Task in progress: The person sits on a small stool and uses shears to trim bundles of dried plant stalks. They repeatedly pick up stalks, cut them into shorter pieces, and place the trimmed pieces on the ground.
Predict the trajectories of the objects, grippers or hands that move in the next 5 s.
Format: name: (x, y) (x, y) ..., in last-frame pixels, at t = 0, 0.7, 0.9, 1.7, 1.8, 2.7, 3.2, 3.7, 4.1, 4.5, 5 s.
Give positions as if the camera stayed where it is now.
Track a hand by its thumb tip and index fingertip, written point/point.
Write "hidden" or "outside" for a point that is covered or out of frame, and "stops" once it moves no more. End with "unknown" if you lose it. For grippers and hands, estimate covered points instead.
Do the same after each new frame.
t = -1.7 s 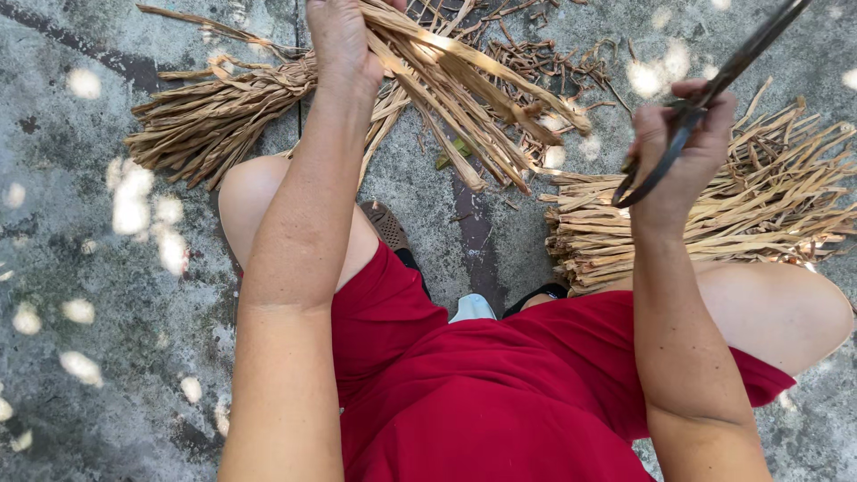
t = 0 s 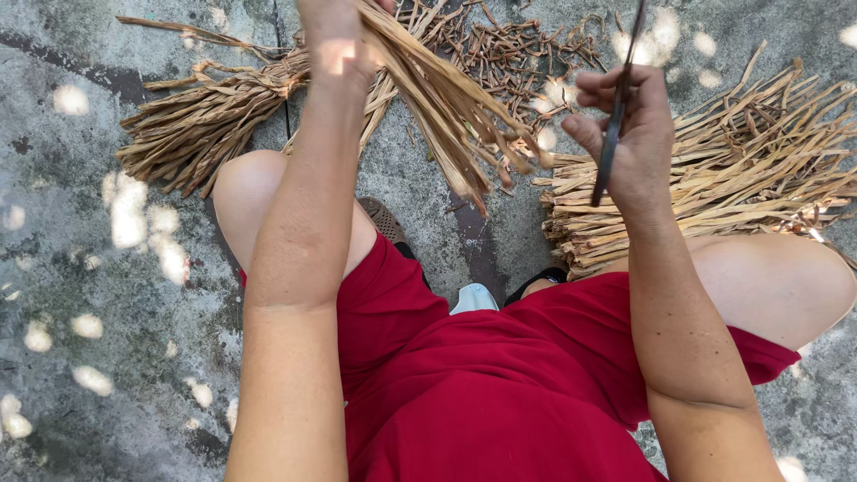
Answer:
black metal shears: (620, 100) (500, 152) (490, 164) (584, 102) (581, 98) (682, 72) (629, 96) (649, 81) (620, 93) (534, 127) (624, 91)
handful of dried stalks: (422, 74) (446, 74) (428, 64) (434, 46) (441, 62) (441, 99) (428, 94) (425, 104) (349, 52) (365, 77) (331, 63)
left hand: outside outside outside (459, 65)/(462, 68) (468, 78)/(468, 83) (458, 117)/(460, 106) (438, 106)/(442, 83) (441, 120)/(453, 88) (367, 75)/(387, 65) (380, 104)/(405, 100) (346, 90)/(377, 91)
right hand: (559, 120)/(594, 85) (469, 178)/(474, 162) (464, 196)/(469, 176) (545, 133)/(579, 89) (542, 133)/(580, 88) (626, 85)/(656, 64) (584, 119)/(615, 87) (608, 98)/(621, 86) (592, 111)/(585, 99) (553, 141)/(503, 146) (616, 90)/(585, 98)

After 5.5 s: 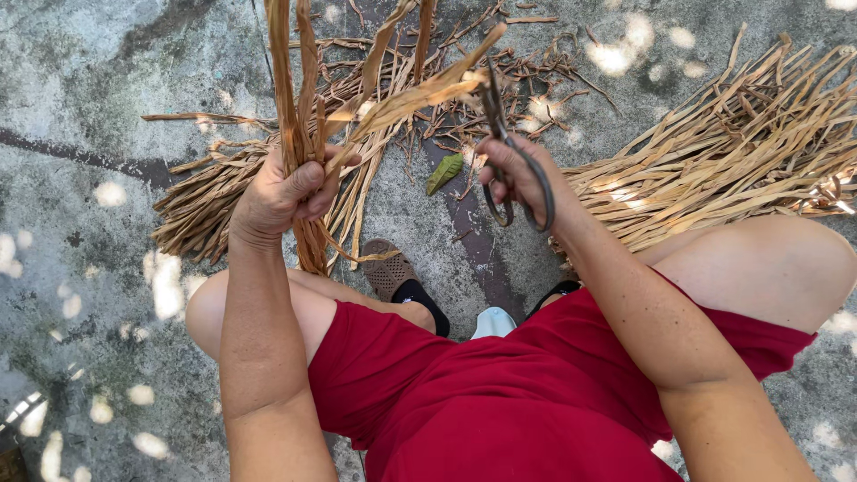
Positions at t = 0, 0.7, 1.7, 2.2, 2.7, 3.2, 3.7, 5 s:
black metal shears: (502, 141) (494, 154) (475, 160) (664, 140) (814, 202) (724, 189) outside (664, 211)
handful of dried stalks: (301, 141) (229, 145) (443, 131) (598, 161) (642, 142) (603, 113) (698, 157) (654, 213)
left hand: (318, 165)/(352, 156) (231, 147)/(272, 131) (405, 36)/(425, 66) (577, 190)/(578, 115) (680, 141)/(671, 143) (648, 123)/(639, 96) (739, 132)/(717, 131) (603, 255)/(605, 219)
right hand: (489, 147)/(482, 154) (482, 160)/(477, 166) (443, 207)/(449, 154) (610, 114)/(618, 108) (828, 150)/(833, 148) (703, 168)/(703, 170) outside (642, 214)/(674, 199)

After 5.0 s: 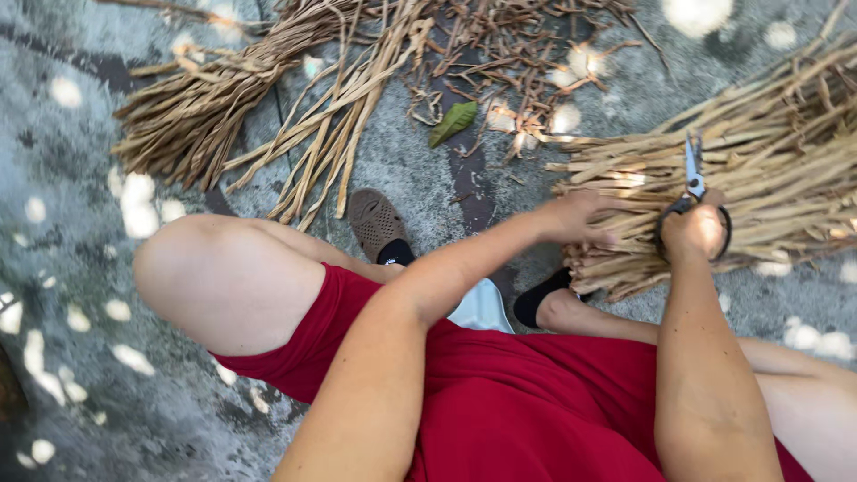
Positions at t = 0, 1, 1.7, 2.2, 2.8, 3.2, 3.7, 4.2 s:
black metal shears: (694, 198) (713, 141) (684, 137) (680, 162) (654, 156) (636, 171) (641, 158) (738, 74)
handful of dried stalks: (355, 100) (373, 115) (318, 15) (347, 25) (450, 31) (410, 33) (447, 26) (612, 31)
left hand: (614, 238)/(626, 196) (376, 149)/(356, 131) (362, 8)/outside (371, 22)/(367, 16) (450, 56)/(451, 42) (417, 55)/(419, 44) (455, 49)/(449, 48) (652, 76)/(672, 70)
right hand: (668, 197)/(710, 187) (673, 172)/(701, 132) (647, 164)/(674, 126) (644, 181)/(670, 146) (626, 177)/(648, 143) (609, 192)/(633, 155) (613, 179)/(636, 143) (677, 98)/(749, 59)

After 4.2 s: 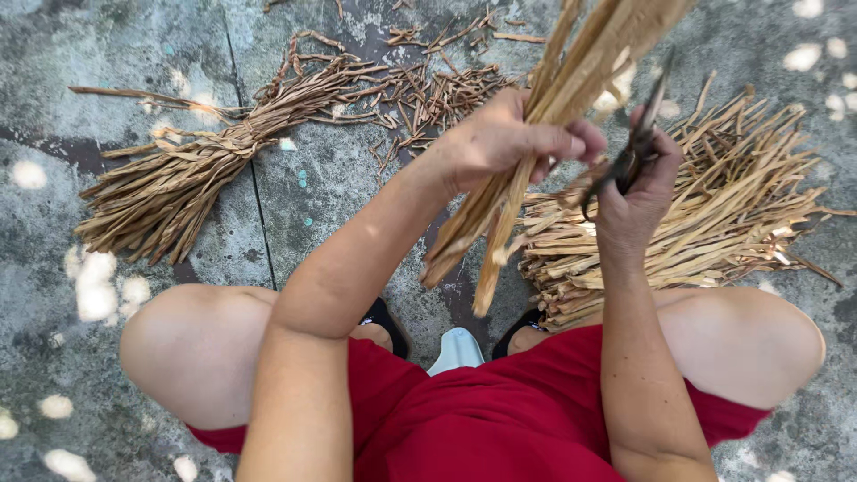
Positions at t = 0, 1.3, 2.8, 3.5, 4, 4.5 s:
black metal shears: (637, 145) (736, 131) (469, 247) (575, 205) (651, 138) (809, 133)
handful of dried stalks: (542, 120) (468, 108) (404, 101) (392, 78) (462, 151) (405, 130)
left hand: (576, 149)/(589, 145) (509, 96)/(508, 90) (412, 25)/(418, 50) (427, 66)/(422, 41) (479, 187)/(481, 142) (419, 148)/(433, 155)
right hand: (598, 163)/(643, 134) (767, 50)/(723, 84) (436, 259)/(447, 239) (531, 198)/(557, 197) (612, 124)/(652, 121) (761, 107)/(780, 103)

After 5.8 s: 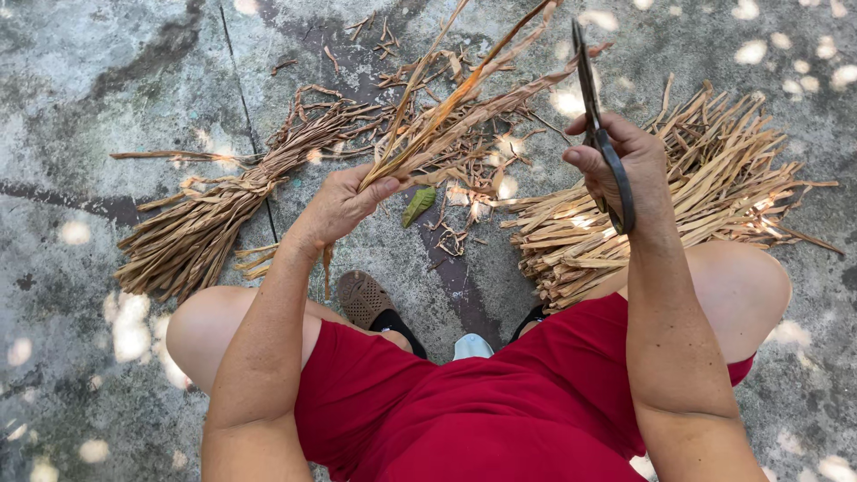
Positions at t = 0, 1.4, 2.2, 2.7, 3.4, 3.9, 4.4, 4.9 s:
black metal shears: (596, 131) (555, 143) (536, 148) (559, 140) (591, 127) (475, 211) (528, 163) (576, 136)
handful of dried stalks: (388, 163) (384, 186) (366, 190) (353, 169) (348, 176) (360, 196) (371, 164) (387, 181)
left hand: (396, 183)/(405, 177) (408, 195)/(394, 185) (394, 201)/(405, 159) (380, 178)/(381, 134) (375, 179)/(377, 139) (397, 185)/(413, 156) (386, 174)/(386, 161) (385, 199)/(392, 193)
right hand: (565, 154)/(571, 130) (526, 167)/(536, 138) (517, 185)/(544, 143) (530, 164)/(541, 144) (549, 152)/(560, 134) (458, 233)/(464, 222) (501, 180)/(505, 161) (547, 153)/(553, 124)

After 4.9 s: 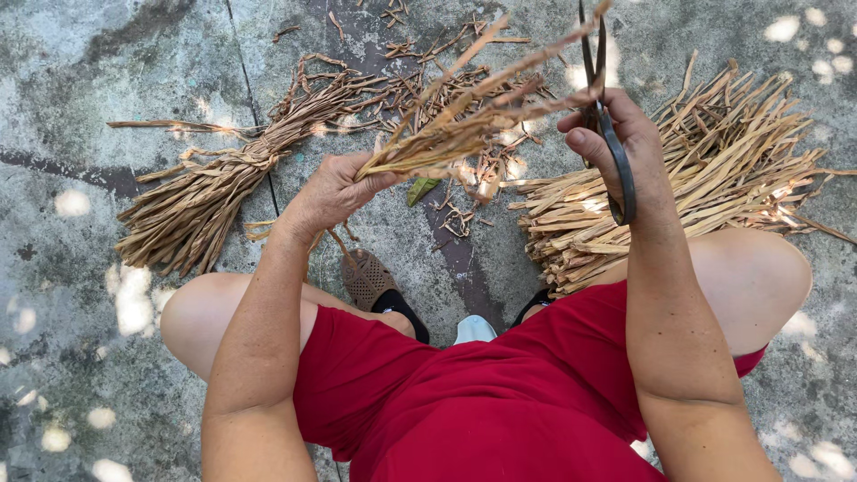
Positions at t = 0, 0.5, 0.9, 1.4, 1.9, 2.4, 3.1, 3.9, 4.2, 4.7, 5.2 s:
black metal shears: (600, 114) (597, 110) (546, 140) (508, 169) (536, 140) (491, 189) (833, 281) (632, 249) (630, 241) (685, 229) (740, 49)
handful of dried stalks: (395, 158) (361, 142) (340, 142) (357, 152) (339, 136) (461, 159) (737, 252) hidden hidden hidden hidden
left hand: (393, 177)/(400, 171) (368, 151)/(395, 147) (339, 132)/(378, 135) (359, 141)/(395, 145) (349, 121)/(370, 125) (459, 88)/(476, 89) (711, 295)/(728, 225) (588, 274)/(619, 233) (587, 273)/(613, 229) (591, 269)/(614, 211) (487, 83)/(500, 59)
right hand: (567, 132)/(574, 101) (562, 123)/(566, 112) (519, 165)/(526, 145) (482, 191)/(493, 163) (497, 160)/(513, 133) (445, 218)/(475, 158) outside (619, 248)/(641, 253) (617, 245)/(637, 249) (682, 241)/(695, 242) (747, 61)/(712, 55)

